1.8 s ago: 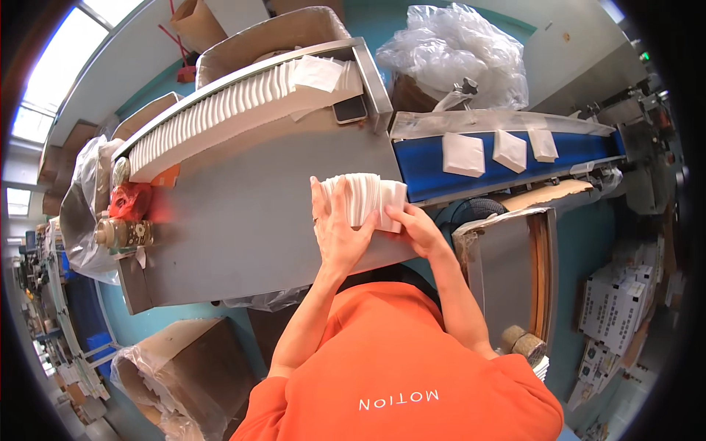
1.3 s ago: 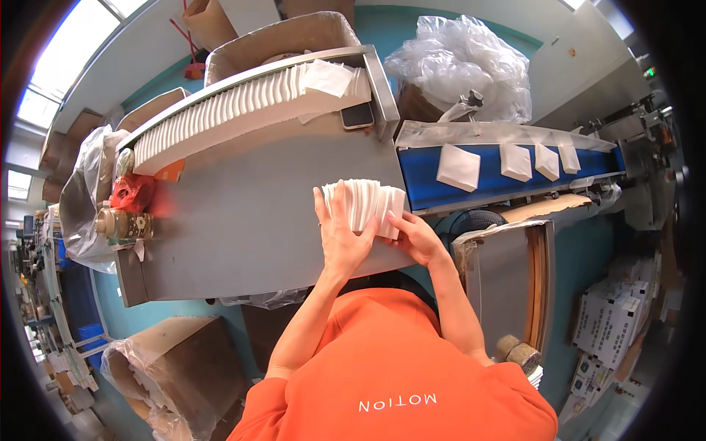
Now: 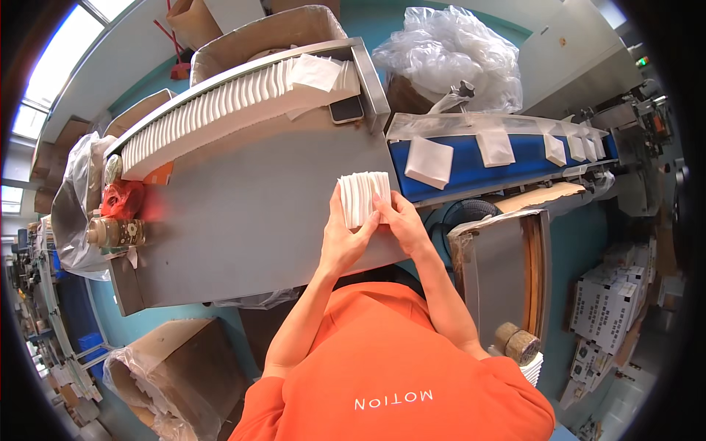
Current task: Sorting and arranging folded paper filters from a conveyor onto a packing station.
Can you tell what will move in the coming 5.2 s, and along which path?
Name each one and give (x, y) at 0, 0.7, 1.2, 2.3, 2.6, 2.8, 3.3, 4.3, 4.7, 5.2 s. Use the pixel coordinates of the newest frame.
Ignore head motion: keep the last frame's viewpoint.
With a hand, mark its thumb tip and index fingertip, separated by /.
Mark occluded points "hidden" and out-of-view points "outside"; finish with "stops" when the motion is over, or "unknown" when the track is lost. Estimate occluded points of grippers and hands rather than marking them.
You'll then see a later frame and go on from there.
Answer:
short stack of folded white paper filters: (364, 198) (365, 199) (409, 159) hidden hidden hidden hidden hidden hidden hidden
medium stack of folded white paper filters: hidden hidden hidden (308, 73) (305, 75) (300, 76) (300, 76) (299, 72) (322, 214) (325, 198)
small packet of white paper filters: hidden (390, 203) (452, 154) hidden hidden hidden hidden hidden hidden hidden
left hand: (374, 211)/(342, 184) (375, 211)/(350, 186) (343, 148)/(332, 117) (274, 98)/(261, 89) (267, 100)/(257, 92) (263, 102)/(255, 93) (267, 99)/(257, 92) (263, 101)/(256, 92) (302, 117)/(298, 103) (299, 189)/(283, 180)
right hand: (378, 196)/(373, 194) (391, 203)/(385, 199) (410, 183)/(400, 188) (285, 106)/(322, 55) (276, 107)/(314, 55) (272, 110)/(308, 56) (276, 110)/(310, 59) (287, 96)/(305, 55) (357, 244)/(311, 210) (376, 209)/(378, 182)

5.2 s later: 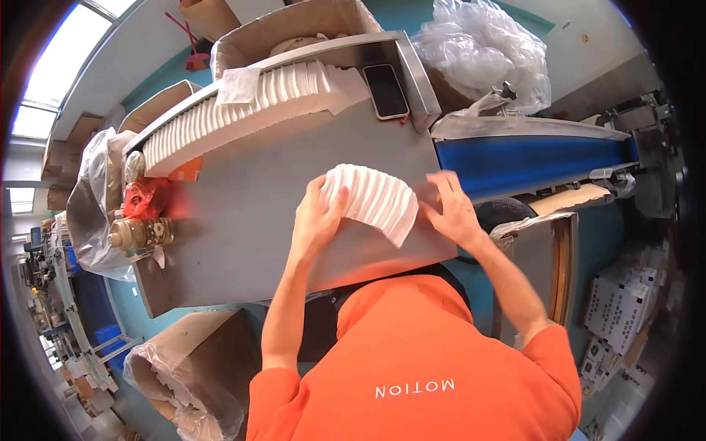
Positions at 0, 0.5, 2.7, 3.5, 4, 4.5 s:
medium stack of folded white paper filters: (372, 198) (392, 189) (417, 197) (416, 197) (399, 192) (304, 226)
crumpled white paper filters: hidden hidden hidden hidden (413, 178) (220, 136)
left hand: (347, 190)/(326, 179) (391, 205)/(339, 171) (426, 219)/(387, 173) (428, 216)/(394, 172) (398, 207)/(378, 170) (303, 232)/(268, 218)
right hand: (421, 209)/(423, 182) (432, 179)/(420, 185) (442, 186)/(435, 187) (424, 187)/(418, 187) (411, 178)/(414, 167) (244, 136)/(249, 137)

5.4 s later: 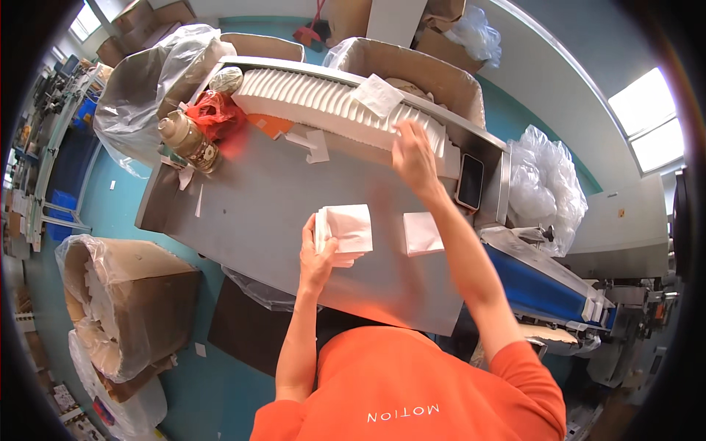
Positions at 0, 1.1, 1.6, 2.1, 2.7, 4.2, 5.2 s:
medium stack of folded white paper filters: (344, 232) (349, 232) (349, 233) (368, 240) (454, 277) (454, 275) (529, 279)
small packet of white paper filters: (422, 233) (418, 230) (423, 230) (403, 306) hidden hidden hidden
left hand: (333, 239)/(318, 215) (325, 236)/(313, 213) (327, 235)/(314, 212) (341, 239)/(326, 213) (452, 289)/(439, 260) (445, 287)/(449, 267) (425, 271)/(430, 259)
right hand: (400, 144)/(399, 129) (440, 234)/(440, 232) (438, 237)/(444, 219) (425, 318)/(426, 304) (461, 275)/(459, 273) (469, 285)/(479, 275) (453, 253)/(461, 246)

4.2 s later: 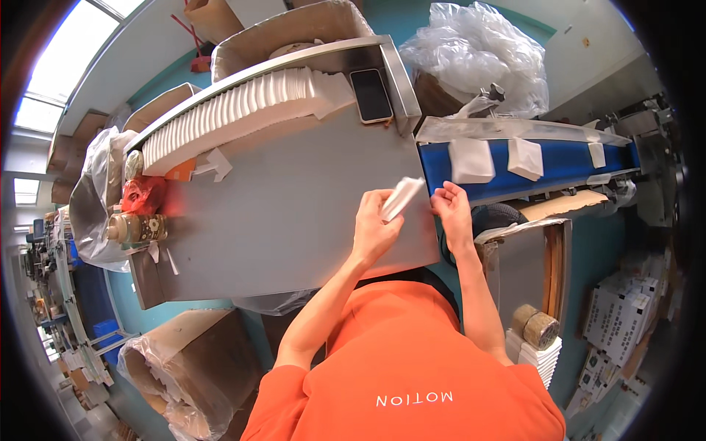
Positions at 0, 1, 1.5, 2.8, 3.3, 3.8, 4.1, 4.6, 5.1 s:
medium stack of folded white paper filters: (402, 198) (493, 157) hidden hidden hidden hidden hidden hidden hidden
long row of folded white paper filters: hidden hidden (541, 389) (538, 407) (540, 377) (564, 355) (525, 322) (279, 238) (289, 228)
left hand: (399, 215)/(392, 193) (374, 209)/(373, 195) (356, 209)/(361, 197) (527, 316)/(522, 306) (554, 274)/(547, 256) (547, 255)/(548, 229) (408, 192)/(408, 145) (214, 263)/(200, 256) (221, 246)/(187, 249)
right hand: (432, 197)/(441, 180) (391, 176)/(395, 163) (318, 189)/(320, 182) (521, 423)/(520, 422) (533, 390)/(531, 395) (540, 368)/(547, 368) (516, 345)/(544, 330) (392, 190)/(398, 195) (422, 188)/(415, 187)

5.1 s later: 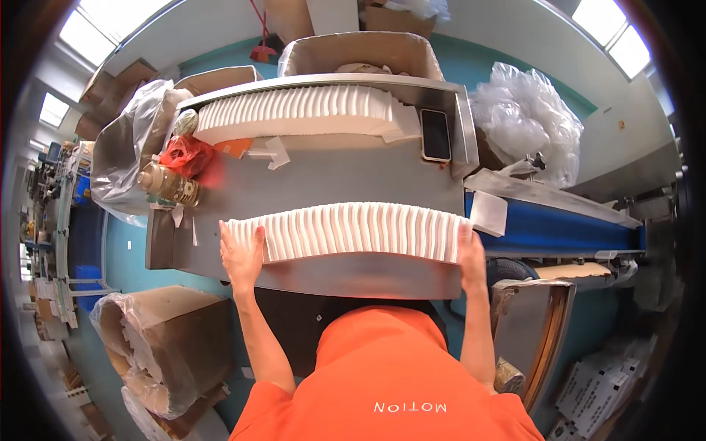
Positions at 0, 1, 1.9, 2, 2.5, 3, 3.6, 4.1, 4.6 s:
long row of folded white paper filters: (351, 229) (391, 212) (386, 209) (386, 210) (384, 214) (382, 218) (398, 215) stops
small packet of white paper filters: hidden hidden (497, 225) (508, 212) (614, 203) (614, 203) (614, 203) (614, 203) hidden
small packet of white paper filters: hidden hidden hidden hidden (517, 204) (614, 205) stops
small packet of white paper filters: hidden hidden hidden hidden hidden (474, 216) (530, 215) stops
left hand: (260, 229)/(220, 221) (272, 219)/(239, 205) (284, 212)/(252, 196) unknown

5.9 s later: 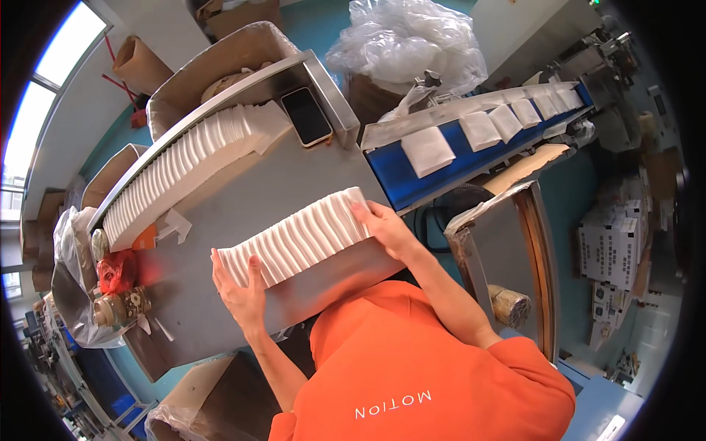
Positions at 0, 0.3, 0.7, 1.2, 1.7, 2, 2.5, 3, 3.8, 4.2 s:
long row of folded white paper filters: (296, 240) (306, 237) (305, 237) (305, 235) (303, 236) (307, 237) (312, 236) (315, 241) (320, 243) (323, 241)
small packet of white paper filters: hidden (390, 171) (507, 116) (507, 116) (507, 116) hidden hidden hidden hidden hidden
small packet of white paper filters: hidden hidden hidden (380, 194) (415, 157) (415, 157) (415, 157) (415, 157) hidden hidden
small packet of white paper filters: hidden hidden hidden hidden (373, 219) (371, 168) (371, 168) (371, 168) hidden hidden
right hand: (357, 206)/(351, 207) (385, 195)/(378, 194) (366, 212)/(360, 219) (388, 199)/(383, 199) (370, 220)/(364, 217) (347, 214)/(351, 207) (361, 217)/(355, 212) (365, 211)/(355, 216) (357, 219)/(356, 216) (378, 223)/(369, 223)

